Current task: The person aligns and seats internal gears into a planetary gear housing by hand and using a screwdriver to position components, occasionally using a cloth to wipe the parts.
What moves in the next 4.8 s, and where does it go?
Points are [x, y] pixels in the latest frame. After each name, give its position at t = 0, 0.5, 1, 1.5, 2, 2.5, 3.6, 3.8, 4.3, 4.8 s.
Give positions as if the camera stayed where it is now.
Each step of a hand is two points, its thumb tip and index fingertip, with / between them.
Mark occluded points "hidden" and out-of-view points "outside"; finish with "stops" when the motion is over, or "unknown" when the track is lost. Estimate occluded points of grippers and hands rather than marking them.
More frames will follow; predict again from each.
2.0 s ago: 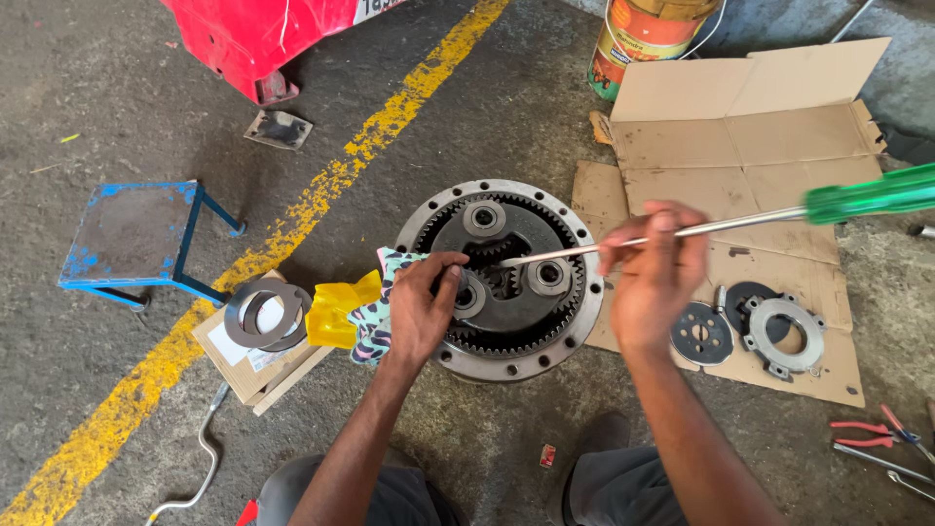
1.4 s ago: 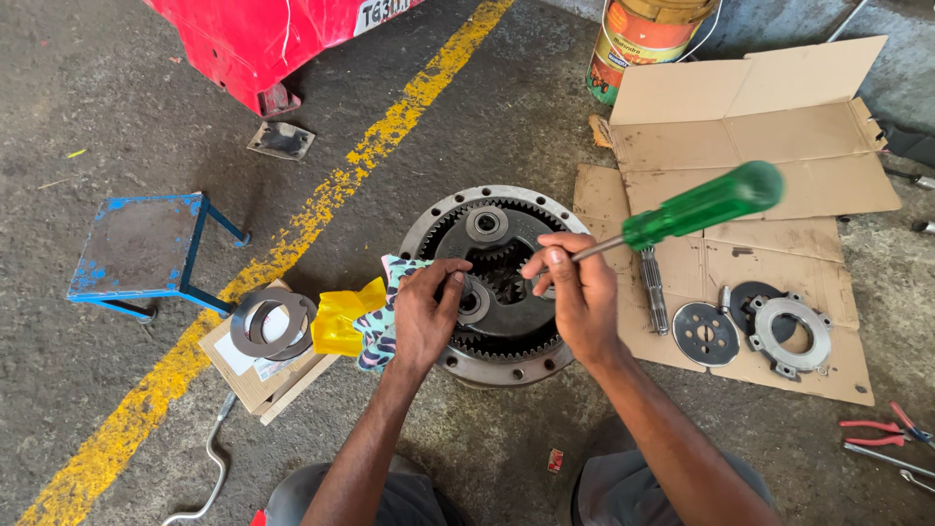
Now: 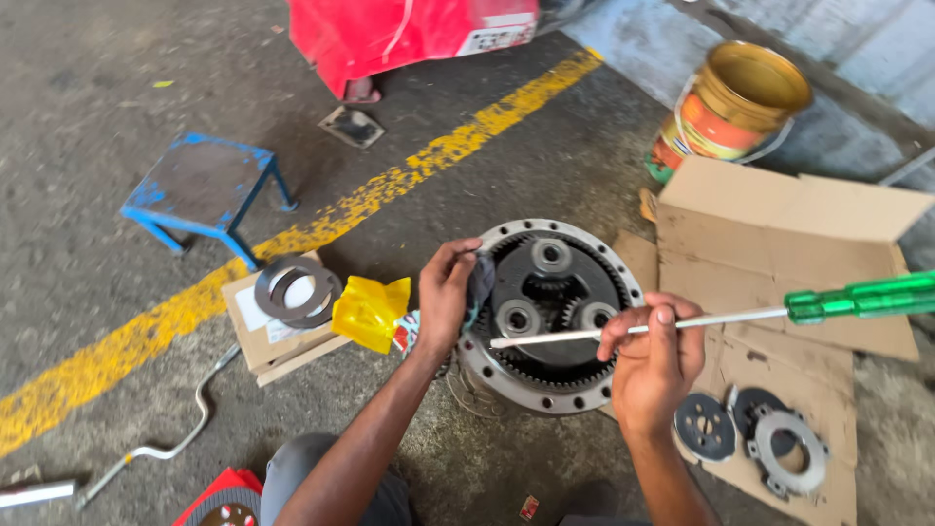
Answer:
long green-handled screwdriver: [723, 319] [686, 329] [679, 304] [672, 260] [676, 321] [599, 388] [685, 421] [642, 454] [667, 467] [660, 341]
patterned cloth rag: [465, 300] [442, 295] [439, 346] [451, 349] [450, 345] [447, 360] [484, 411] [483, 407] [487, 409] [458, 393]
left hand: [469, 255]/[478, 245] [436, 231]/[442, 218] [484, 272]/[488, 265] [487, 271]/[492, 267] [489, 269]/[492, 267] [464, 271]/[467, 268] [493, 336]/[498, 341] [489, 335]/[494, 342] [487, 332]/[494, 336] [471, 322]/[477, 311]
right hand: [668, 311]/[656, 295] [621, 322]/[613, 307] [614, 305]/[602, 293] [614, 269]/[600, 263] [601, 314]/[582, 300] [597, 328]/[569, 320] [599, 379]/[585, 368] [596, 408]/[586, 393] [599, 412]/[588, 394] [572, 331]/[560, 325]

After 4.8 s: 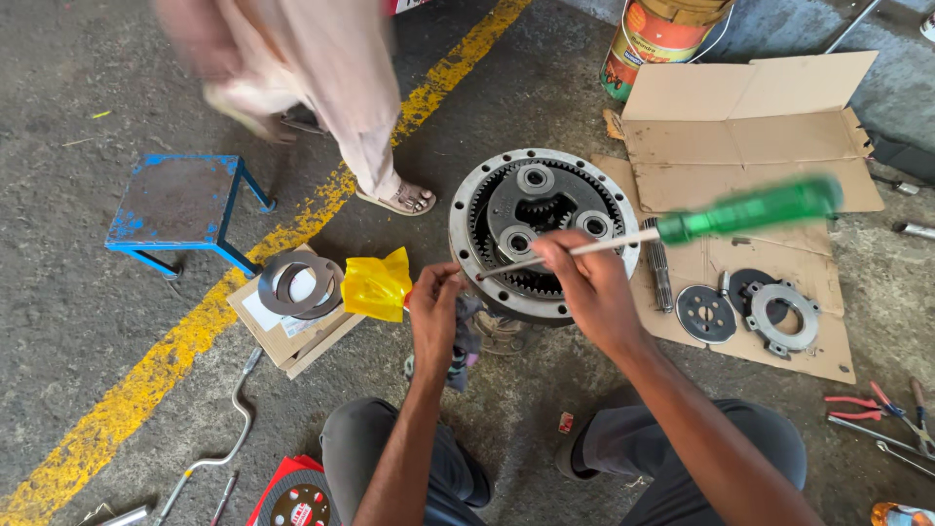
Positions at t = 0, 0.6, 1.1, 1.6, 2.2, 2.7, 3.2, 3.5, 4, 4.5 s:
long green-handled screwdriver: [628, 240] [454, 131] [402, 105] [401, 126] [472, 78] [479, 87] [452, 105] [473, 86] [493, 84] [516, 94]
patterned cloth rag: [462, 345] [452, 330] [449, 323] [448, 312] [416, 298] [419, 303] stops
left hand: [457, 277]/[460, 267] [476, 261]/[470, 250] [472, 251]/[461, 244] [463, 243]/[456, 226] [475, 238]/[464, 220] [479, 238]/[459, 244] [478, 235]/[455, 243] [484, 233]/[453, 246] stops
right hand: [550, 252]/[538, 252] [431, 160]/[419, 160] [402, 122]/[384, 127] [394, 134]/[402, 149] [463, 97]/[453, 87] [471, 104]/[465, 99] [445, 118]/[442, 119] [467, 102]/[460, 94] [484, 101]/[480, 90] [505, 104]/[505, 93]

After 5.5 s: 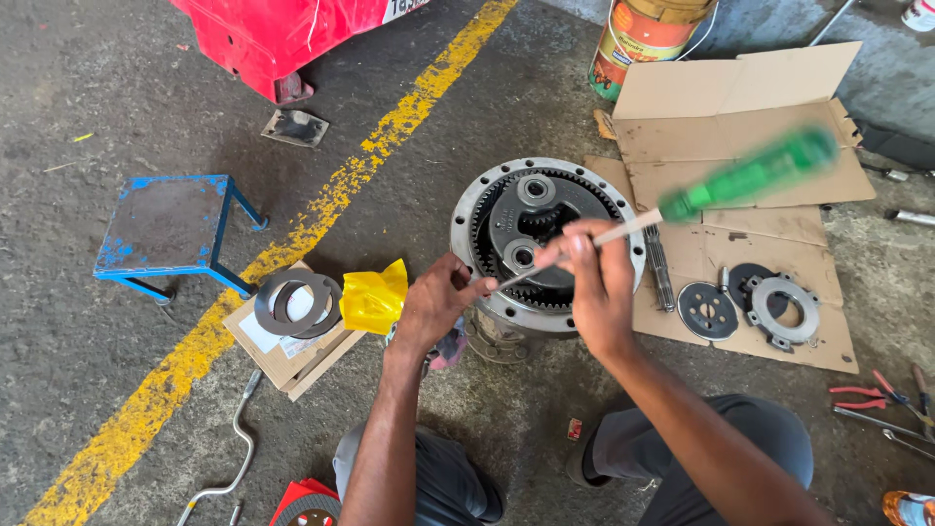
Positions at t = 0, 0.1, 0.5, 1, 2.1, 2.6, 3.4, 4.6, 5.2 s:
long green-handled screwdriver: [628, 228] [651, 278] [631, 414] [639, 396] [611, 463] [637, 421] [681, 364] [689, 286] [672, 294]
patterned cloth rag: [441, 345] [445, 347] [457, 367] [524, 412] [500, 422] [533, 409] [542, 384] [559, 376] [555, 383]
left hand: [492, 284]/[461, 283] [482, 275]/[460, 278] [478, 291]/[476, 319] [517, 319]/[524, 362] [520, 332]/[526, 365] [514, 310]/[534, 328] [523, 301]/[552, 314] [534, 290]/[563, 309] [529, 295]/[558, 314]
right hand: [583, 242]/[571, 233] [584, 280]/[570, 277] [572, 374]/[564, 367] [563, 325]/[545, 324] [556, 383]/[534, 374] [543, 356]/[527, 341] [643, 310]/[616, 324] [638, 244]/[613, 266] [622, 256]/[602, 266]

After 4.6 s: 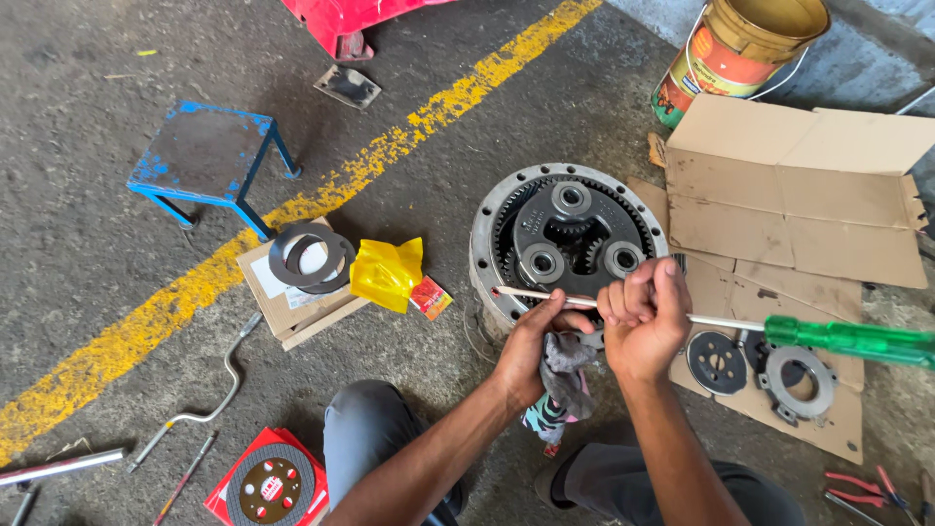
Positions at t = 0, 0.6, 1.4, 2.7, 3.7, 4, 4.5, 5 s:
long green-handled screwdriver: [720, 321] [700, 326] [706, 287] [525, 102] [497, 107] [518, 112] [540, 107] [592, 106]
patterned cloth rag: [561, 383] [555, 388] [564, 374] [467, 337] [403, 288] [432, 314] [444, 313] [391, 308]
left hand: [556, 290]/[581, 317] [549, 295]/[574, 320] [540, 277]/[572, 302] [495, 275]/[503, 265] [509, 299]/[490, 252] [508, 300]/[494, 235] [504, 292]/[500, 241] [476, 271]/[474, 266]
right hand: [677, 266]/[644, 283] [656, 275]/[632, 281] [671, 231]/[642, 238] [508, 158]/[493, 147] [487, 150]/[484, 145] [502, 154]/[495, 150] [517, 150]/[508, 148] [553, 161]/[547, 145]

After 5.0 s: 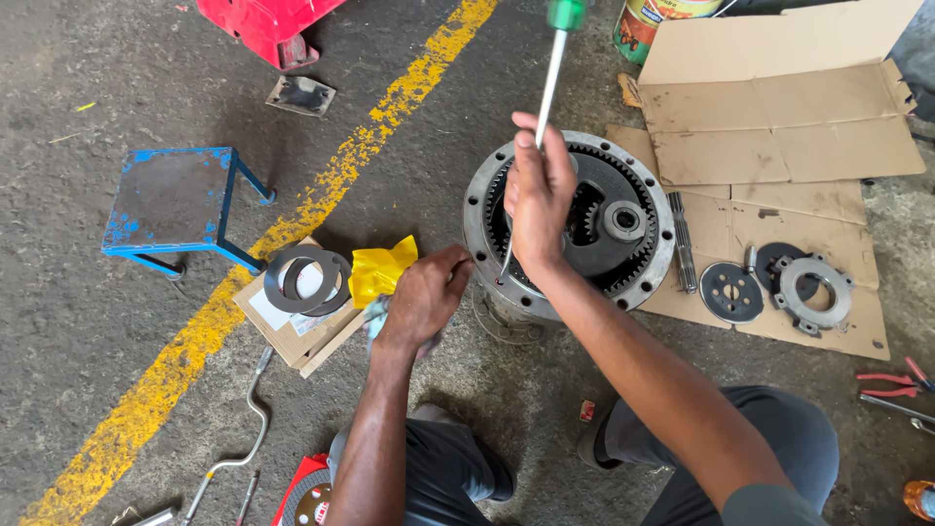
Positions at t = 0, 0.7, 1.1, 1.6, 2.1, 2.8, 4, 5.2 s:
long green-handled screwdriver: [554, 73] [667, 201] [679, 194] [676, 166] [733, 290] [721, 323] [714, 214] [578, 89]
patterned cloth rag: [394, 324] [440, 342] [439, 347] [442, 346] [442, 344] [449, 346] stops
left hand: [471, 267]/[468, 263] [478, 271]/[468, 270] [482, 268]/[471, 277] [483, 267]/[470, 278] [482, 268]/[473, 275] [478, 258]/[468, 282] [478, 270]/[469, 271] [476, 265]/[470, 271]
right hand: [525, 140]/[515, 124] [596, 224]/[597, 205] [604, 220]/[608, 198] [621, 204]/[626, 166] [662, 278]/[669, 265] [645, 296]/[655, 283] [606, 236]/[605, 245] [529, 181]/[533, 190]

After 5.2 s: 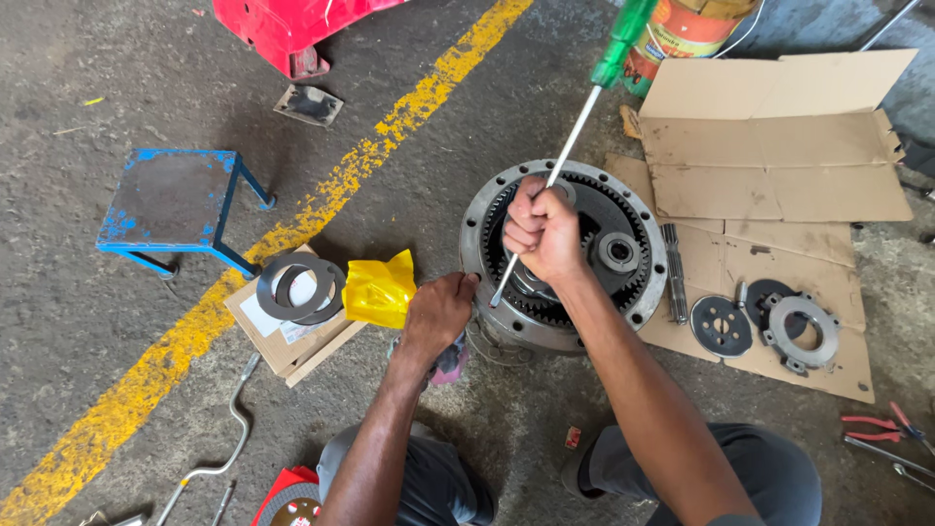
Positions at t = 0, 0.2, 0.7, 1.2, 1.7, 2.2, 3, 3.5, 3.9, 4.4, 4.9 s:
long green-handled screwdriver: [581, 120] [613, 136] [703, 234] [690, 205] [604, 128] [506, 112] [524, 212] [571, 189] [550, 179] [703, 126] [699, 166]
patterned cloth rag: [446, 358] [447, 358] [446, 355] [448, 356] [445, 353] [445, 352] [441, 357] [445, 359] [445, 359] [432, 357] [402, 331]
left hand: [475, 283]/[468, 289] [474, 283]/[468, 287] [476, 285]/[469, 281] [475, 282]/[469, 288] [472, 282]/[464, 280] [472, 285]/[466, 277] [472, 277]/[470, 294] [473, 275]/[475, 315] [468, 273]/[475, 314] [470, 272]/[460, 289] [489, 300]/[483, 283]
right hand: [531, 205]/[534, 213] [543, 210]/[551, 220] [591, 257]/[591, 262] [592, 241]/[591, 250] [541, 205]/[547, 220] [484, 219]/[484, 223] [494, 265]/[481, 273] [512, 255]/[504, 258] [502, 249]/[490, 253] [570, 212]/[568, 213] [601, 233]/[600, 230]

